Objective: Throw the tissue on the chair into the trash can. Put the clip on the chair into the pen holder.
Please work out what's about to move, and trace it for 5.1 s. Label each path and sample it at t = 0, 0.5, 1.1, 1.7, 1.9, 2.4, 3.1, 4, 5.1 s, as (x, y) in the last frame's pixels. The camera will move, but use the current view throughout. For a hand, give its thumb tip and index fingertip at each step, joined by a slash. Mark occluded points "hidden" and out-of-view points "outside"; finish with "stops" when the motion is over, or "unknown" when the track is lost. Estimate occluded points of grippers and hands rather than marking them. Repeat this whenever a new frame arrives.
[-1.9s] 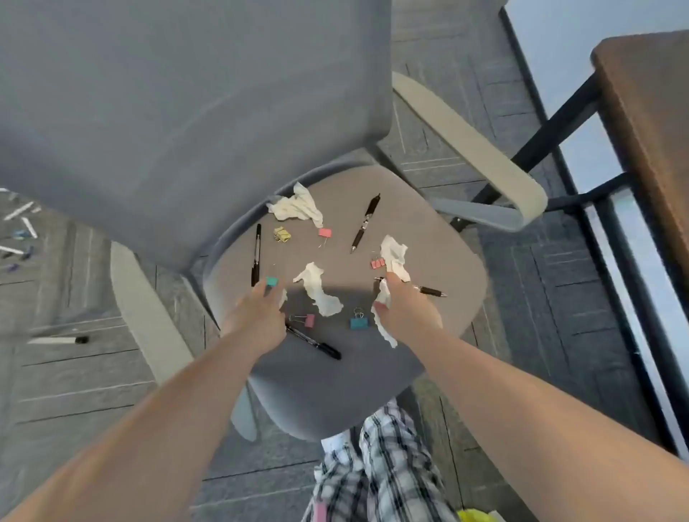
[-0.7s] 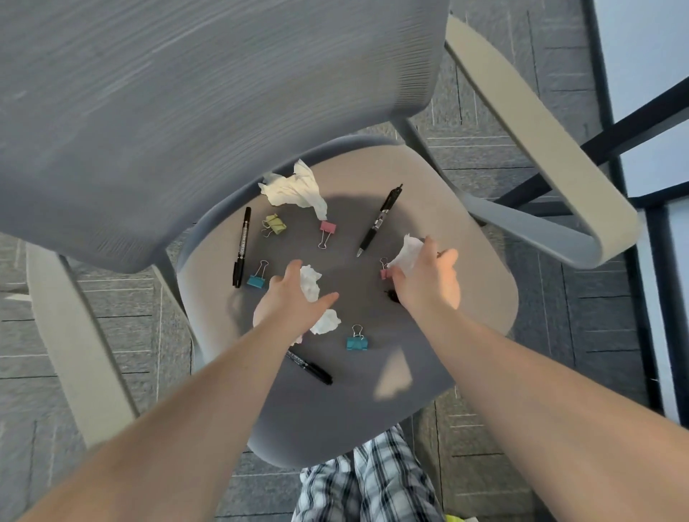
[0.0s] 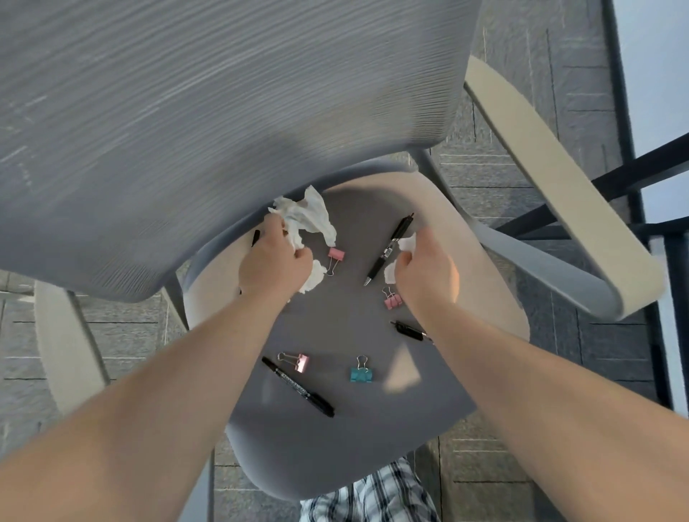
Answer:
long crumpled white tissue: (309, 269) (321, 261) (369, 289) outside outside outside outside hidden hidden
crumpled white tissue: (401, 256) (406, 252) (432, 281) outside outside outside outside hidden hidden
left hand: (294, 247)/(280, 225) (324, 240)/(313, 220) (360, 270)/(359, 264) (501, 496)/(504, 508) outside outside outside outside (350, 427)/(364, 395)
right hand: (412, 252)/(414, 246) (415, 254)/(417, 242) (445, 284)/(442, 270) outside outside outside outside outside (453, 470)/(469, 432)

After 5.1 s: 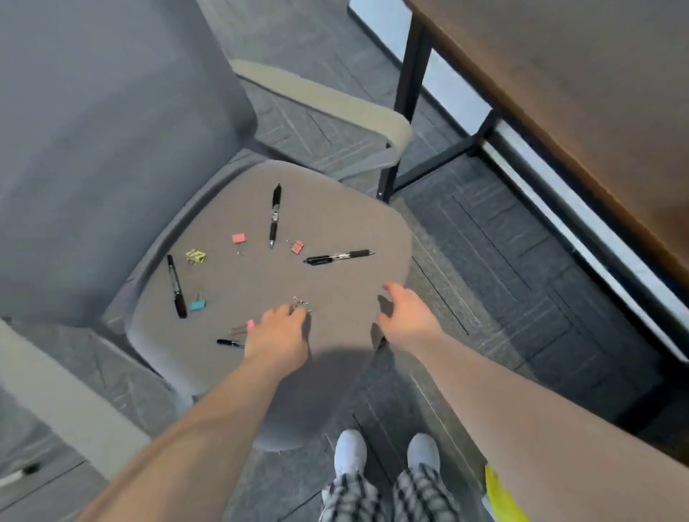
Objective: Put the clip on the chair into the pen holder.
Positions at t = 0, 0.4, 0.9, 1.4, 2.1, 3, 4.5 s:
teal binder clip: (305, 307) (305, 307) (305, 307) (305, 307) (305, 307) (254, 262) (265, 211)
yellow binder clip: (195, 256) (195, 256) (195, 256) (195, 256) (195, 256) (195, 256) (218, 224)
left hand: (300, 334)/(304, 312) (257, 354)/(267, 332) (260, 325)/(260, 312) (249, 332)/(250, 316) (227, 314)/(223, 316) (209, 301)/(203, 300) (226, 225)/(210, 229)
right hand: (383, 313)/(386, 289) (340, 278)/(339, 260) (306, 251)/(298, 238) (294, 249)/(290, 247) (286, 321)/(290, 296) (250, 264)/(251, 255) (267, 214)/(264, 210)

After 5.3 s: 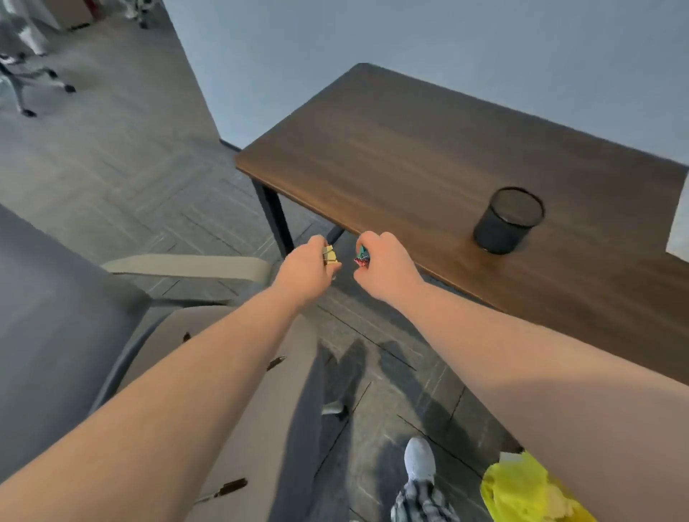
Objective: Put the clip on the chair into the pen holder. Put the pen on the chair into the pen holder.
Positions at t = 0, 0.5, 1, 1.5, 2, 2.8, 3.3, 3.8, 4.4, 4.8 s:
pink binder clip: (361, 263) (553, 192) (525, 202) hidden hidden hidden hidden hidden hidden hidden
teal binder clip: (364, 254) (565, 183) (535, 192) (524, 192) hidden hidden hidden hidden hidden hidden
yellow binder clip: (329, 255) (505, 187) (518, 190) hidden hidden hidden hidden hidden hidden hidden
black marker pen: (220, 492) (220, 492) (220, 492) (220, 492) (220, 492) (220, 492) (220, 492) (220, 492) (216, 489) (152, 449)
black retractable pen: (276, 363) (276, 363) (276, 363) (276, 363) (276, 363) (276, 363) (276, 363) (276, 363) (253, 389) (221, 365)
left hand: (337, 260)/(323, 248) (511, 194)/(492, 186) (523, 199)/(506, 190) (515, 203)/(507, 193) (518, 205)/(510, 188) (448, 239)/(433, 198) (237, 345)/(216, 302) (173, 478)/(172, 450) (210, 494)/(213, 475) (152, 468)/(148, 460)
right hand: (357, 268)/(358, 252) (554, 192)/(559, 174) (530, 201)/(525, 189) (520, 203)/(515, 190) (516, 209)/(510, 186) (471, 222)/(464, 195) (264, 315)/(255, 287) (224, 396)/(207, 382) (252, 384)/(238, 382) (200, 380)/(194, 377)

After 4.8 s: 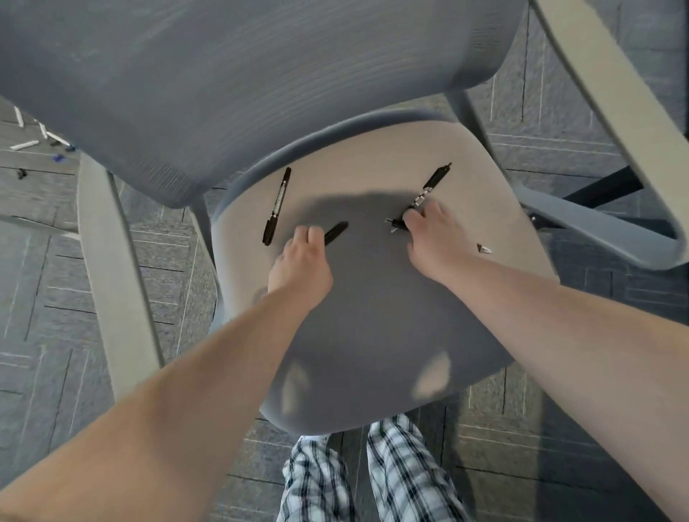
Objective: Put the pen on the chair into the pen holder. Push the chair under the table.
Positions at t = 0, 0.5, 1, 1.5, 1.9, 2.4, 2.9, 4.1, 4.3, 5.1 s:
black marker pen: (326, 238) (294, 191) (335, 201) (591, 187) hidden hidden hidden hidden hidden hidden
black marker pen: (277, 206) (281, 191) (331, 199) (571, 176) hidden hidden hidden outside outside hidden
black retractable pen: (436, 236) (436, 208) (446, 233) (600, 234) outside hidden hidden outside outside hidden
black retractable pen: (422, 196) (421, 199) (443, 236) (647, 249) hidden hidden hidden hidden hidden hidden
left hand: (312, 256)/(315, 242) (300, 219)/(281, 188) (320, 223)/(317, 215) (541, 213)/(560, 216) unknown
right hand: (418, 235)/(414, 221) (420, 216)/(405, 193) (423, 231)/(424, 221) (629, 266)/(629, 258) unknown

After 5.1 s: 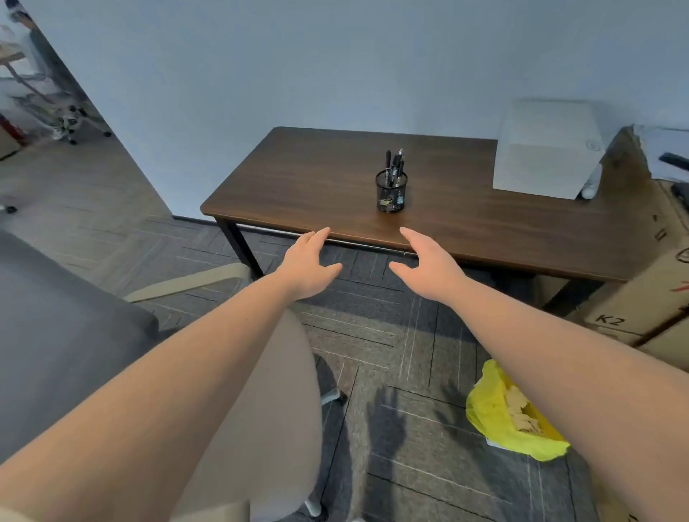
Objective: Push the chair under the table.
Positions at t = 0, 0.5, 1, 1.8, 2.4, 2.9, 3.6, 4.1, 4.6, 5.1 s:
gray office chair: (172, 377) (172, 377) (172, 377) (184, 390) (238, 395) (272, 387) (332, 372) (367, 351) (392, 327) (386, 325)
left hand: (340, 262)/(325, 226) (252, 363)/(236, 316) outside outside outside outside (128, 450)/(88, 398) (262, 376)/(217, 334) (359, 323)/(307, 289) (361, 322)/(309, 287)
right hand: (390, 261)/(401, 225) (324, 358)/(335, 306) (56, 447)/(90, 373) outside outside outside/(4, 499) (223, 474)/(258, 441) (344, 403)/(377, 390) (430, 342)/(466, 326) (431, 342)/(468, 312)

